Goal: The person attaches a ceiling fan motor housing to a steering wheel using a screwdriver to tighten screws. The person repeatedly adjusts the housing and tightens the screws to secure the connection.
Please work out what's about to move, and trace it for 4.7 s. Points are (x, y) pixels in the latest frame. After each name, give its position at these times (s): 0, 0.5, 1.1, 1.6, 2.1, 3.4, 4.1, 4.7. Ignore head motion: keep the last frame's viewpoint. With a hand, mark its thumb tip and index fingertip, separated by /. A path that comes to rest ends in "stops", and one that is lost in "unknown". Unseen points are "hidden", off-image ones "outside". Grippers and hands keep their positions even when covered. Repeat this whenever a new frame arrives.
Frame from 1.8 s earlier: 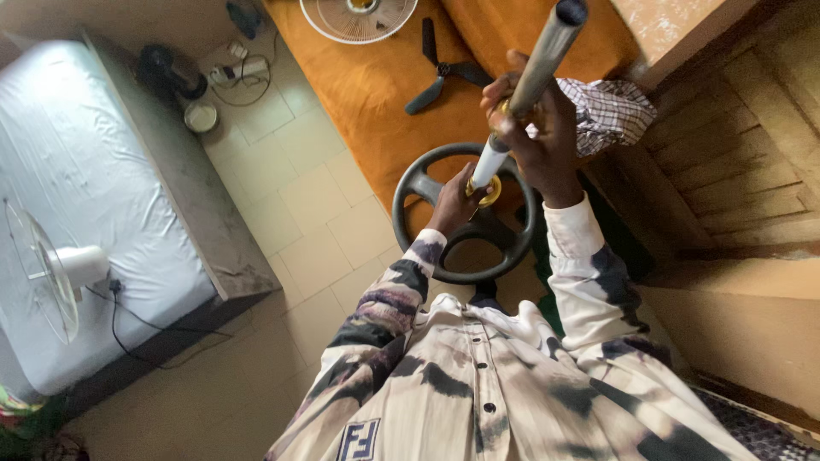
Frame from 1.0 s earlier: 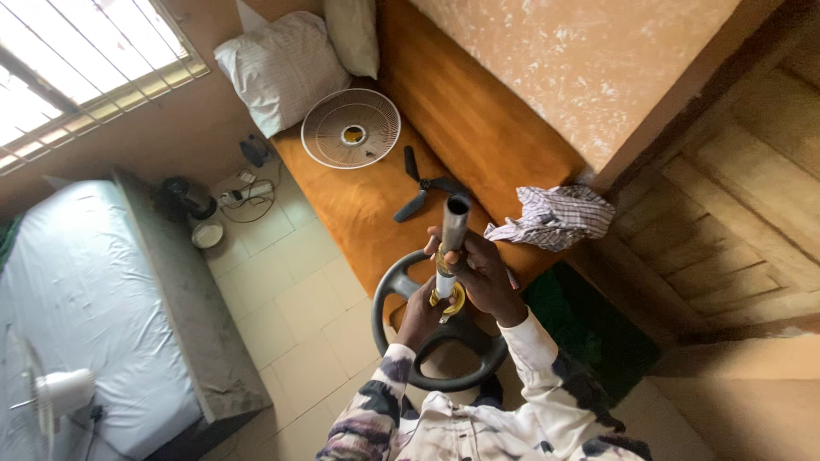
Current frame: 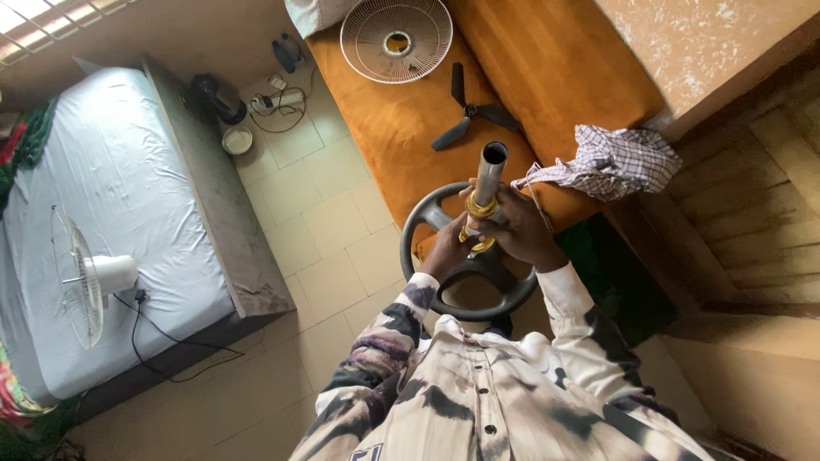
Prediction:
right hand: (470, 224)/(473, 182) (472, 224)/(468, 178) (475, 216)/(470, 187) (465, 196)/(499, 162) (496, 202)/(496, 151) (484, 210)/(495, 160) (487, 193)/(481, 176) (477, 208)/(488, 173)

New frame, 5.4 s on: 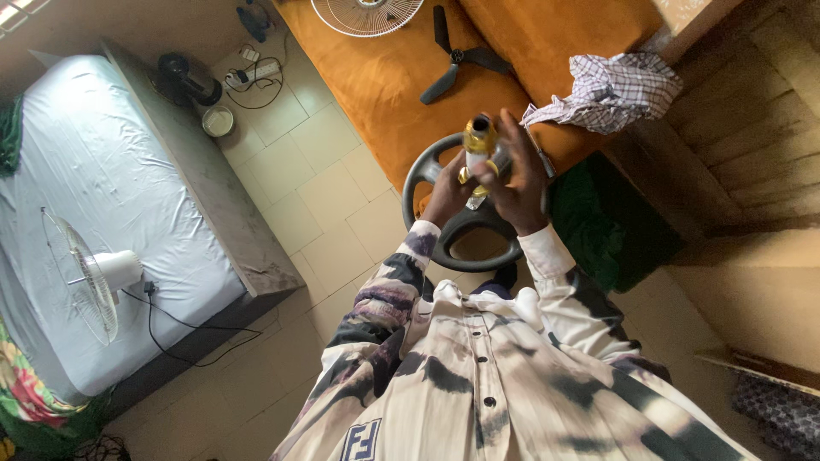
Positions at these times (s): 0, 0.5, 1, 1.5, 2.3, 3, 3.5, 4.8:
fan stand with white and gold pole and gray wheel-shaped base: (477, 169) (483, 173) (479, 169) (460, 172) (460, 178) (452, 177) (447, 176) (444, 177)
screwdriver with black and red handle: (546, 160) (546, 160) (546, 160) (546, 160) (545, 146) (479, 148) (475, 155) (490, 155)
left hand: (485, 181)/(478, 151) (492, 179)/(490, 154) (480, 173)/(471, 154) (457, 179)/(448, 159) (458, 189)/(453, 167) (451, 200)/(446, 192) (464, 186)/(432, 176) (459, 186)/(453, 175)
right hand: (480, 174)/(507, 118) (532, 169)/(542, 147) (557, 170)/(556, 166) (553, 170)/(561, 154) (550, 151)/(551, 140) (480, 153)/(479, 139) (472, 159)/(473, 146) (491, 161)/(489, 146)

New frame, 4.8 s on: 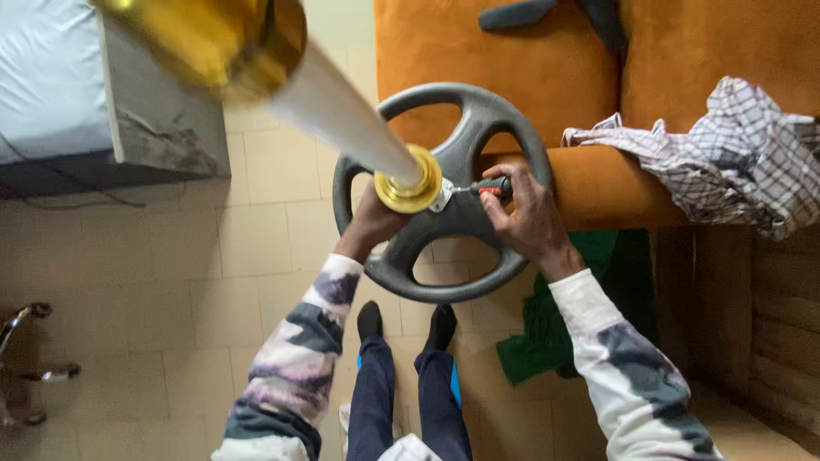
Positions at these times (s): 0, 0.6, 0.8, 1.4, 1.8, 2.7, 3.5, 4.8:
left hand: (424, 202)/(424, 181) (426, 212)/(427, 192) (426, 215)/(427, 194) (429, 211)/(432, 195) (434, 212)/(435, 195) (434, 205)/(435, 188) stops
right hand: (483, 197)/(493, 175) (491, 189)/(502, 168) (488, 191)/(499, 169) (477, 203)/(485, 181) (478, 209)/(485, 187) (479, 202)/(487, 181) (472, 196)/(478, 177) (458, 200)/(446, 173)

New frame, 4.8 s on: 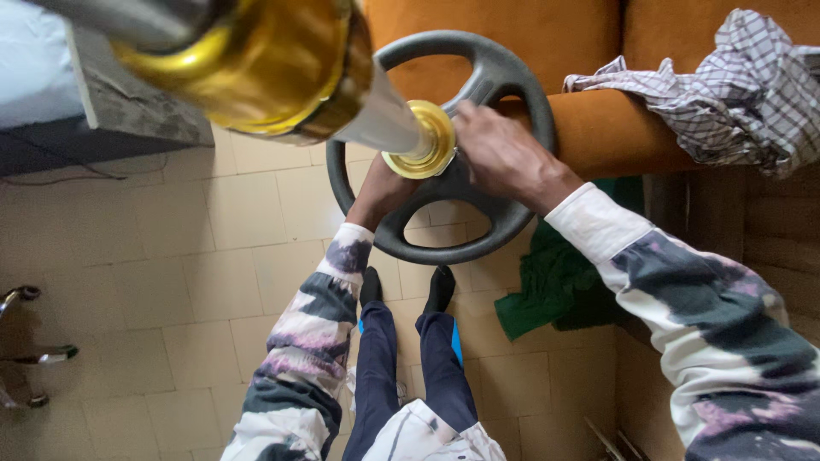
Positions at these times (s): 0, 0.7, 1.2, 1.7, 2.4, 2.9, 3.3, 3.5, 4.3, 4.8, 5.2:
screwdriver with black and red handle: hidden (460, 142) (462, 137) (463, 139) (465, 138) (466, 137) (459, 139) (482, 127) (523, 144) (482, 132) (468, 127)
left hand: (434, 161)/(433, 141) (431, 158)/(430, 139) (426, 157)/(428, 140) (414, 159)/(418, 144) (420, 159)/(418, 137) (422, 156)/(425, 131) (428, 150)/(420, 130) (424, 140)/(426, 131) (434, 156)/(443, 132) (438, 146)/(436, 128) (438, 152)/(438, 135)
right hand: (462, 154)/(447, 125) (469, 153)/(461, 125) (471, 147)/(453, 97) (474, 163)/(460, 121) (469, 148)/(450, 118) (458, 145)/(472, 122) (465, 147)/(457, 114) (479, 137)/(480, 98) (519, 148)/(524, 116) (483, 140)/(486, 109) (468, 134)/(465, 104)

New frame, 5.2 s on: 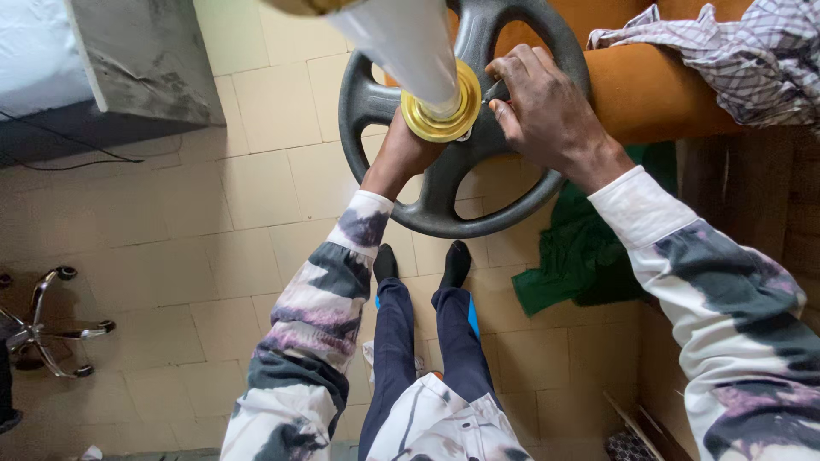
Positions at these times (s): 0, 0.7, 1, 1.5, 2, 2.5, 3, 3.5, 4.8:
right hand: (495, 102)/(494, 68) (494, 104)/(491, 67) (492, 104)/(490, 70) (492, 105)/(491, 81) (492, 103)/(491, 81) (489, 90)/(492, 70) (491, 108)/(484, 73) (496, 109)/(502, 80) (493, 102)/(463, 53)

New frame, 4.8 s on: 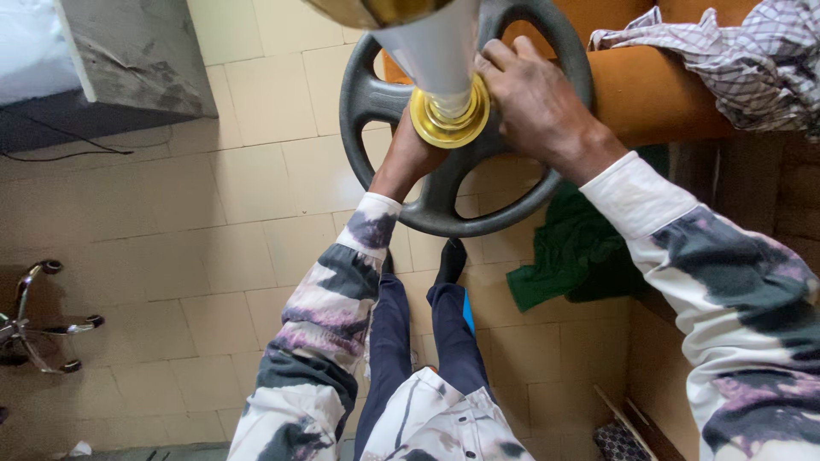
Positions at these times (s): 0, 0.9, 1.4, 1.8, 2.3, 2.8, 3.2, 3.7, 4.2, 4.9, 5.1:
fan stand with white and gold pole and gray wheel-shaped base: (450, 106) (452, 105) (447, 104) (446, 104) (448, 107) (452, 91) (471, 89) (452, 112) (453, 92) (452, 49) (450, 33)
left hand: (469, 118)/(464, 88) (466, 120)/(465, 94) (467, 121)/(464, 94) (467, 121)/(464, 100) (459, 125)/(458, 102) (444, 153)/(396, 95) (477, 87)/(450, 39) (486, 136)/(459, 97) (476, 115)/(443, 45) (477, 83)/(417, 2) (474, 67)/outside
right hand: (501, 103)/(472, 52) (485, 107)/(478, 57) (498, 110)/(506, 69) (497, 121)/(494, 89) (499, 113)/(504, 74) (491, 107)/(500, 84) (491, 107)/(495, 82) (497, 115)/(491, 98) (502, 117)/(501, 95) (499, 113)/(499, 93) (498, 111)/(496, 92)

